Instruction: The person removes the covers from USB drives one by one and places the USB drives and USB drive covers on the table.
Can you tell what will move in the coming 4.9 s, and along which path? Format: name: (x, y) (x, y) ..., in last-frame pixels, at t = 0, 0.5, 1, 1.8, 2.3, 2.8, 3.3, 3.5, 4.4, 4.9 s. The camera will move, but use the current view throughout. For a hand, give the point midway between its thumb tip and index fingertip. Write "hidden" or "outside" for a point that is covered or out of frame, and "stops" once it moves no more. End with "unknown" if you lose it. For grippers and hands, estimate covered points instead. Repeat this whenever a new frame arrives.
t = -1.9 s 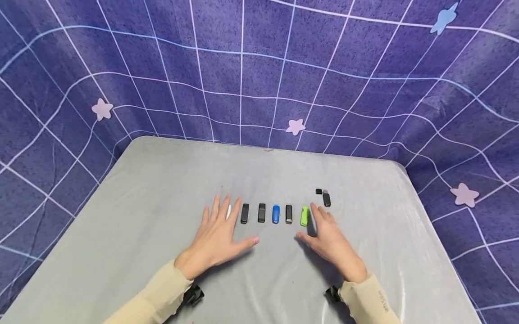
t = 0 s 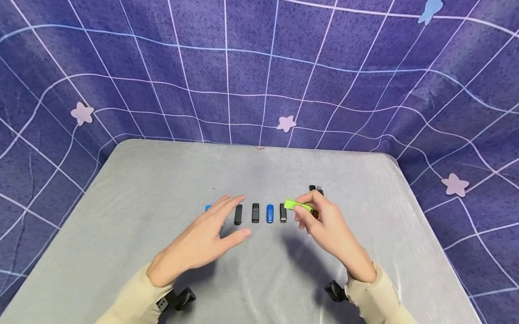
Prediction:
green USB drive: (302, 207) (288, 220) (279, 231) (280, 237) (283, 242) (280, 239) (278, 240) (271, 240) (278, 240) (278, 247)
green USB cap: (289, 204) (273, 218) (261, 231) (266, 234) (266, 240) (263, 238) (261, 237) (261, 238) (260, 239) (259, 244)
left hand: (243, 213) (261, 214) (264, 238) (263, 241) (260, 251) (257, 249) (256, 248) (261, 248) (260, 248) (259, 252)
right hand: (290, 207) (275, 221) (262, 236) (261, 241) (266, 246) (266, 242) (262, 243) (266, 239) (262, 243) (259, 251)

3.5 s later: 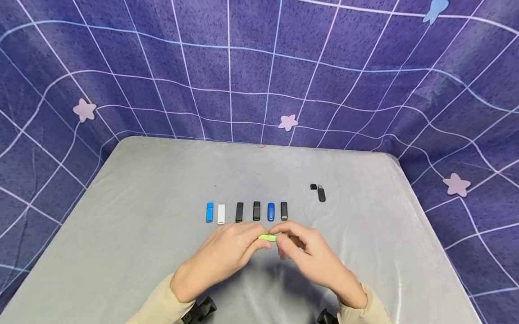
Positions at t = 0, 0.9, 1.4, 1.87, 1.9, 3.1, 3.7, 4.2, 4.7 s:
green USB drive: (272, 238) (280, 239) (279, 245) (281, 248) (281, 248) (280, 242) (277, 238) stops
right hand: (267, 238) (264, 241) (261, 249) (265, 254) (265, 255) (265, 247) (260, 241) (263, 234) (259, 241)

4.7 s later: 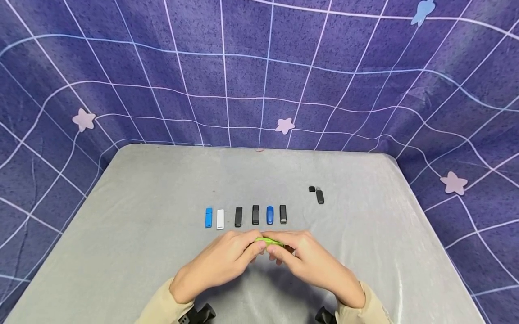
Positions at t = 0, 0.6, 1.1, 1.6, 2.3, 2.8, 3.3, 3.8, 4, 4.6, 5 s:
green USB drive: (275, 242) (277, 246) (275, 254) (313, 227) (308, 214) (306, 204) (304, 198) (303, 195) (304, 193) (308, 189) (310, 187)
green USB cap: (259, 239) (262, 244) (258, 252) (255, 241) (251, 226) (258, 201) (266, 188) (272, 177) (276, 176) (284, 177) (289, 178)
left hand: (258, 249) (254, 255) (252, 262) unknown
right hand: (257, 245) (262, 255) (261, 260) (299, 232) (300, 216) (299, 206) (301, 199) (300, 193) (301, 192) (305, 188) (307, 187)

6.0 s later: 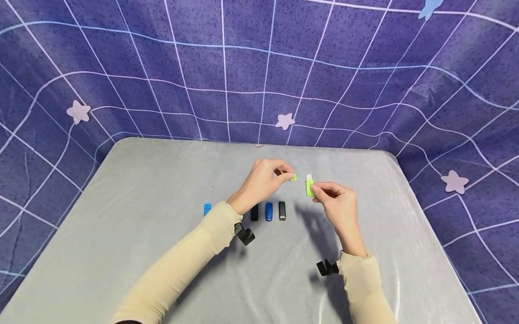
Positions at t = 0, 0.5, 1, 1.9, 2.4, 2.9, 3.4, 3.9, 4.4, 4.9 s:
green USB cap: (294, 177) (290, 181) (293, 181) (296, 183) (295, 189) (297, 189) stops
left hand: (289, 175) (286, 178) (288, 178) (292, 180) stops

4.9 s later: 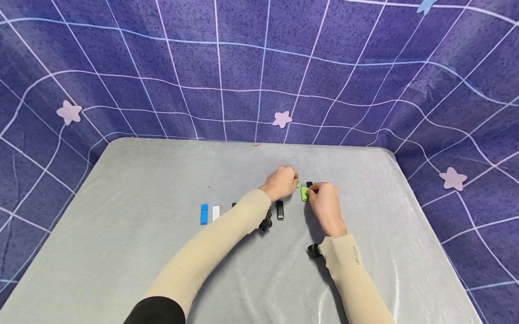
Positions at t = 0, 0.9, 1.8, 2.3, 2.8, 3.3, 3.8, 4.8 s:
black USB drive with silver end: (280, 211) (280, 211) (280, 211) (280, 211) (280, 211) (280, 208) (284, 218) (275, 239)
left hand: (292, 180) (276, 196) (244, 217) (229, 225) (226, 227) (230, 227) (242, 229) (265, 236)
right hand: (302, 190) (298, 199) (283, 214) (276, 219) (273, 212) (274, 206) (278, 218) (267, 243)

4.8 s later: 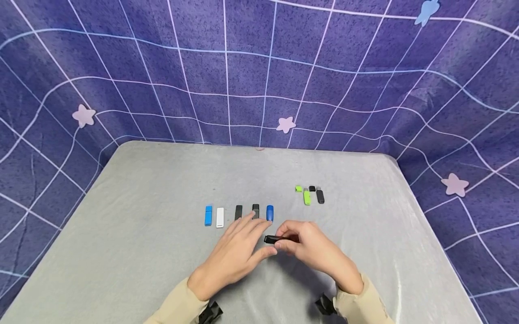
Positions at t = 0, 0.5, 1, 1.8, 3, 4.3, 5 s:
left hand: (268, 236) (265, 237) (262, 236) (265, 241) (263, 243) (257, 251) (254, 248)
right hand: (270, 244) (265, 237) (265, 237) (265, 233) (261, 244) (259, 252) (258, 248)

